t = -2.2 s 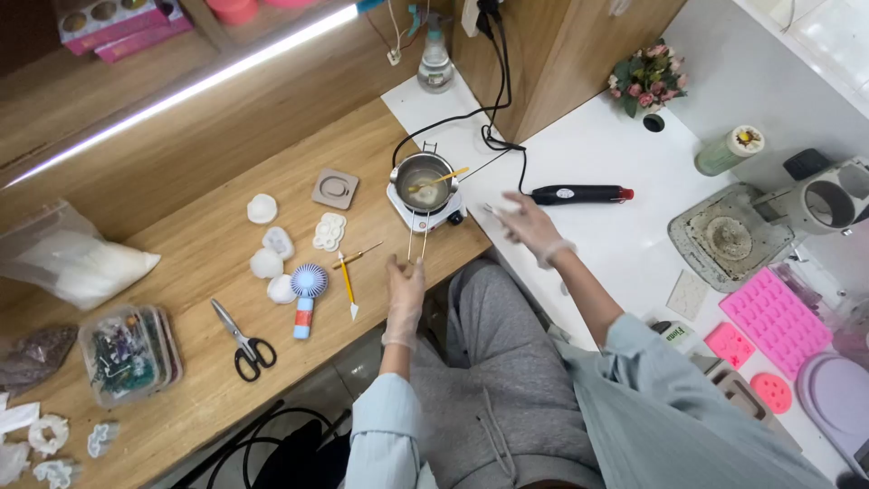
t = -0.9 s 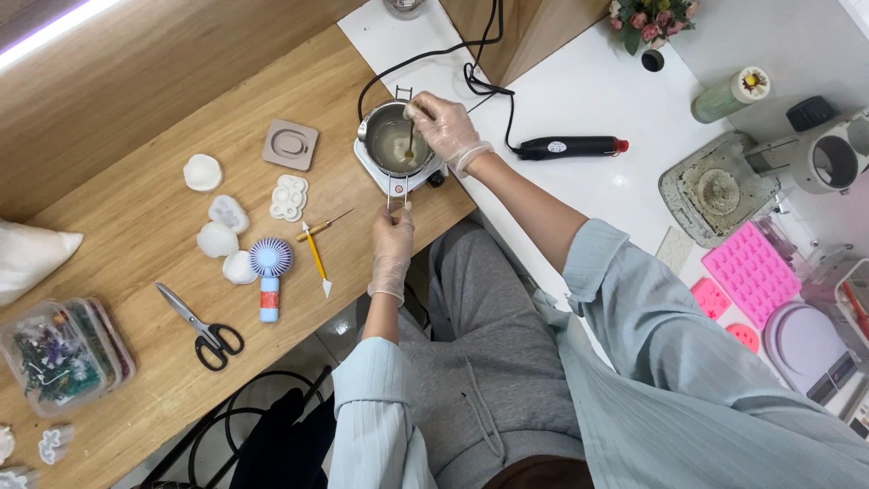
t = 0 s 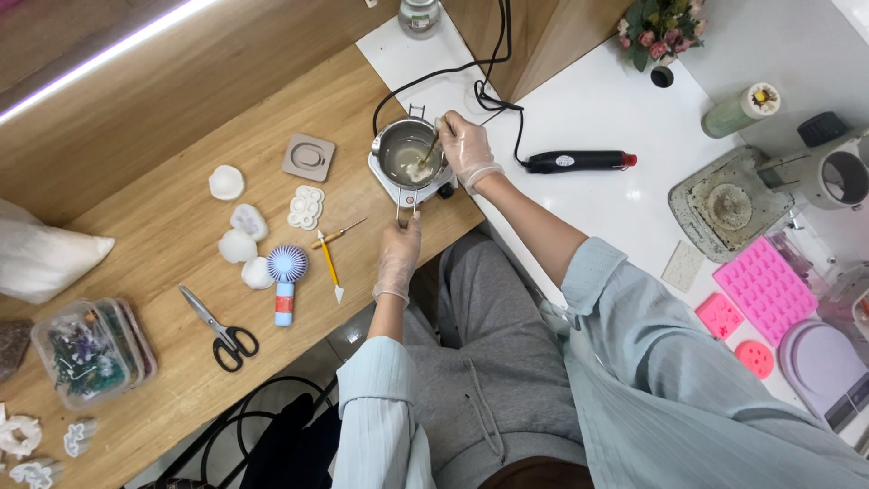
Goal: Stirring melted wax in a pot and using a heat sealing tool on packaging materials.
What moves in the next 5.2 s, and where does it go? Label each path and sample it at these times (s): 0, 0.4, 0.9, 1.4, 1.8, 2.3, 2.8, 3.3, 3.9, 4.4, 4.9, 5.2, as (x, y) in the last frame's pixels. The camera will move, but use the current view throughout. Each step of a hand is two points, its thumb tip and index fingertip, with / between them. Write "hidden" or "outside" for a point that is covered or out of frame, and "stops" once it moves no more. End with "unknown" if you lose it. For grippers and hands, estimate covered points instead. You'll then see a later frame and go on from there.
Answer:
steel melting pot with wire handle: (410, 153) (410, 146) (399, 151) (401, 148) (398, 154) (422, 163) (496, 219) (499, 216) (549, 252) (630, 341) (698, 393) (737, 413)
long gold spoon: (432, 147) (422, 138) (412, 136) (410, 133) (406, 139) (420, 153) (526, 225) (516, 238) (564, 273) (647, 367) (718, 423) (775, 441)
small gray crescent-shaped silicone mold: hidden hidden (551, 257) (551, 257) (551, 257) (551, 257) (551, 257) (561, 275) (739, 398) (741, 471) (754, 475) (754, 475)
left hand: (415, 212)/(409, 228) (414, 210)/(409, 232) (397, 213)/(399, 219) (397, 211)/(399, 218) (396, 203)/(396, 219) (405, 225)/(393, 249) (471, 282)/(456, 302) (476, 280)/(461, 299) (521, 323)/(510, 339) (597, 413)/(576, 429) (658, 459)/(632, 465) (694, 474)/(661, 482)
right hand: (435, 122)/(441, 132) (436, 118)/(432, 128) (432, 119)/(428, 127) (429, 121)/(426, 129) (423, 124)/(422, 133) (444, 160)/(439, 156) (565, 221)/(558, 221) (537, 283)/(575, 247) (717, 406)/(761, 387) (714, 477)/(763, 453) outside/(806, 484) (791, 473)/(793, 456)

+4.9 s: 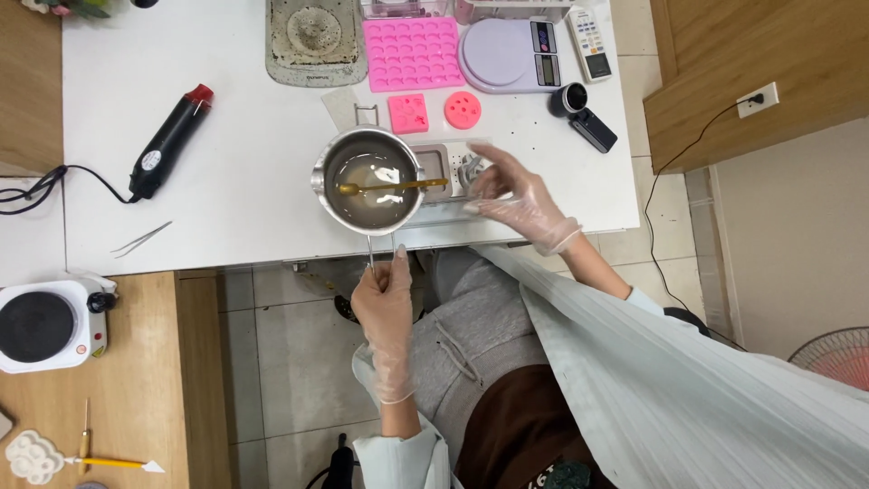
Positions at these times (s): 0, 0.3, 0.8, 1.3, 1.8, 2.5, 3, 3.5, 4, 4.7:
steel melting pot with wire handle: (369, 182) (404, 158) (425, 150) (402, 148) (354, 157) stops
long gold spoon: (394, 186) (416, 157) (455, 123) (438, 123) (401, 127) stops
left hand: (399, 253)/(402, 273) (428, 229)/(428, 255) (442, 219)/(434, 244) (416, 219)/(411, 242) (382, 229)/(381, 252) (382, 225)/(381, 250) stops
right hand: (468, 206)/(471, 148) (460, 153)/(455, 138) (500, 99)/(476, 110) (480, 90)/(457, 109) (434, 91)/(414, 111) stops

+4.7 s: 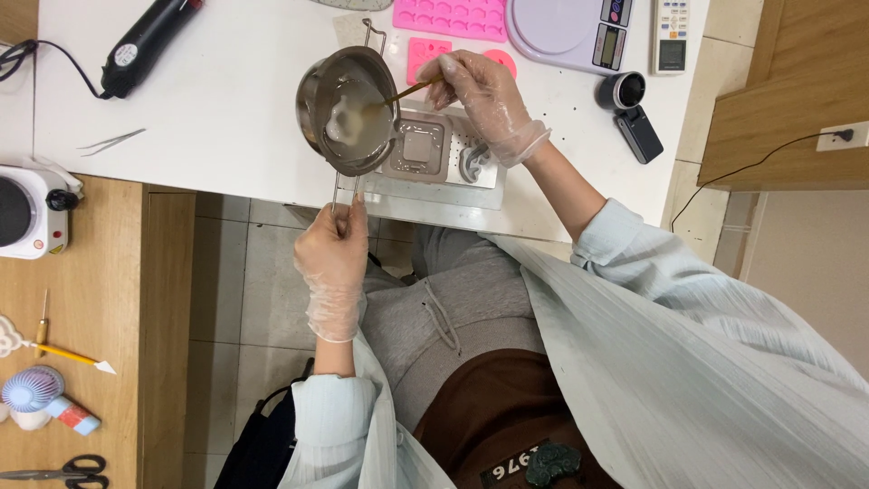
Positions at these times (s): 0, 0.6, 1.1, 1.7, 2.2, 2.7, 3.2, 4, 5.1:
steel melting pot with wire handle: (349, 111) (350, 107) (348, 102) (351, 101) (387, 106) (447, 120) stops
long gold spoon: (405, 92) (406, 90) (404, 90) (405, 89) (442, 95) (492, 106) stops
left hand: (360, 200)/(352, 226) (360, 197)/(353, 223) (362, 192)/(356, 216) (365, 193)/(361, 215) (390, 196)/(382, 218) (432, 210)/(418, 229) (427, 209)/(411, 223) stops
right hand: (447, 62)/(423, 78) (448, 60)/(426, 75) (446, 58)/(424, 75) (447, 53)/(425, 71) (485, 64)/(459, 80) (541, 81)/(512, 93) stops

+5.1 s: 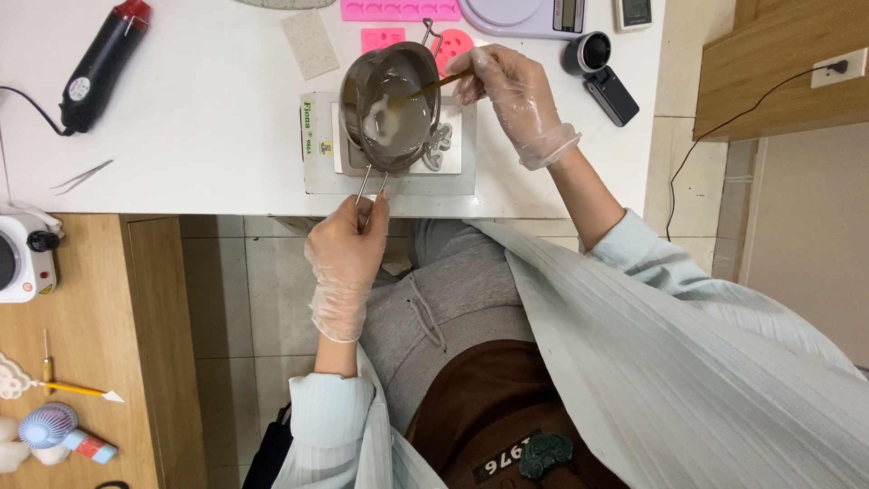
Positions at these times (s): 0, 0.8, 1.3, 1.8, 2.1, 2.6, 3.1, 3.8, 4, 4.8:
steel melting pot with wire handle: (392, 107) (393, 106) (389, 104) (388, 93) (392, 95) (394, 99) (374, 110) (328, 129) (283, 148) outside
long gold spoon: (433, 86) (433, 86) (432, 84) (433, 78) (436, 81) (439, 83) (424, 92) (474, 120) (473, 135) (483, 100)
left hand: (384, 198)/(371, 217) (384, 198)/(371, 218) (382, 197)/(369, 217) (375, 189)/(361, 216) (377, 188)/(367, 211) (381, 189)/(371, 212) (370, 200)/(362, 225) (347, 218)/(349, 242) (314, 232)/(320, 253) (12, 256)/(37, 268)
right hand: (478, 56)/(455, 72) (477, 55)/(453, 72) (478, 54)/(453, 69) (479, 47)/(455, 62) (481, 48)/(457, 62) (480, 51)/(457, 69) (480, 65)/(454, 78) (537, 87)/(510, 106) (530, 105)/(507, 124) (535, 82)/(521, 101)

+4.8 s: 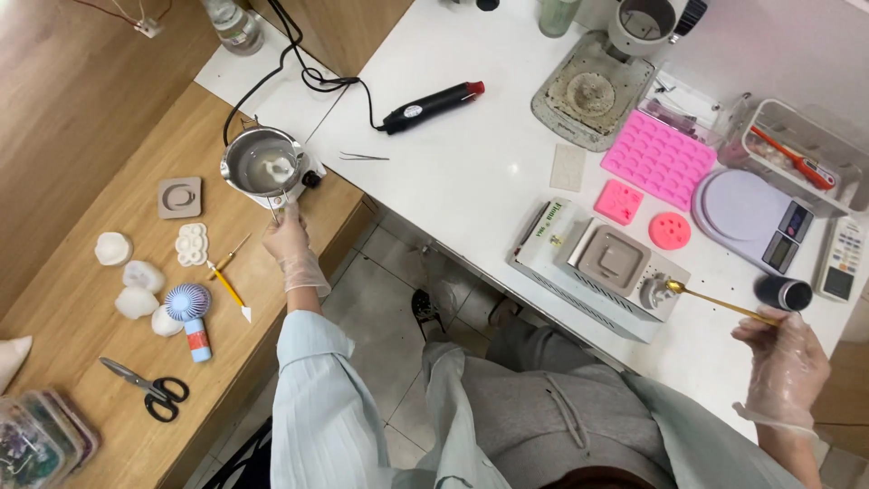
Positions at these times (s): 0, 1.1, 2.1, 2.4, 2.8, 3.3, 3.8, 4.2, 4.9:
steel melting pot with wire handle: (263, 163) (247, 182) hidden hidden hidden hidden hidden hidden hidden
long gold spoon: (722, 304) (713, 309) (694, 321) (692, 322) (692, 322) (692, 321) (696, 319) (722, 306) (716, 302)
left hand: (292, 198)/(295, 214) (228, 237)/(213, 249) (369, 285)/(358, 284) (373, 286)/(362, 284) (374, 286)/(364, 282) (373, 287)/(364, 282) (377, 286)/(368, 281) (376, 288)/(367, 284) (384, 288)/(375, 284)
right hand: (790, 320)/(760, 324) (797, 325)/(762, 325) (731, 329)/(716, 336) (727, 330)/(715, 339) (726, 329)/(714, 336) (727, 327)/(714, 334) (731, 326)/(716, 333) (777, 318)/(750, 319) (766, 301)/(747, 308)

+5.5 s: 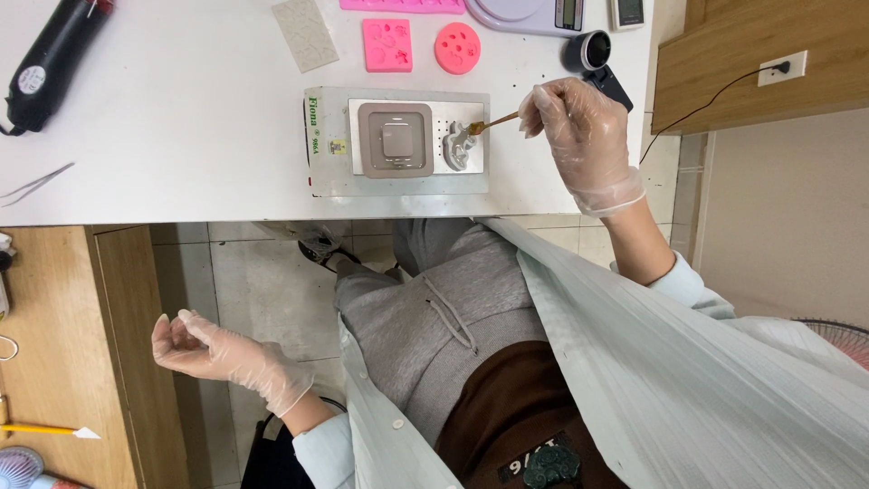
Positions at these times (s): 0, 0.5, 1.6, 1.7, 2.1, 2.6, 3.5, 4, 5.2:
long gold spoon: (506, 118) (505, 124) (507, 108) (507, 109) (511, 105) (513, 101) (514, 103) (517, 104) (491, 129)
left hand: (184, 318)/(169, 320) (185, 315)/(172, 319) (188, 316)/(177, 320) (188, 316)/(175, 320) (190, 315)/(177, 318) (191, 314)/(177, 315) (191, 316)/(178, 319) (194, 319)/(179, 319) (202, 326)/(181, 326)
right hand: (538, 92)/(532, 105) (535, 96)/(531, 111) (552, 54)/(536, 88) (554, 52)/(538, 89) (563, 46)/(544, 83) (559, 43)/(541, 82) (563, 44)/(544, 83) (575, 41)/(554, 79) (528, 64)/(519, 100)

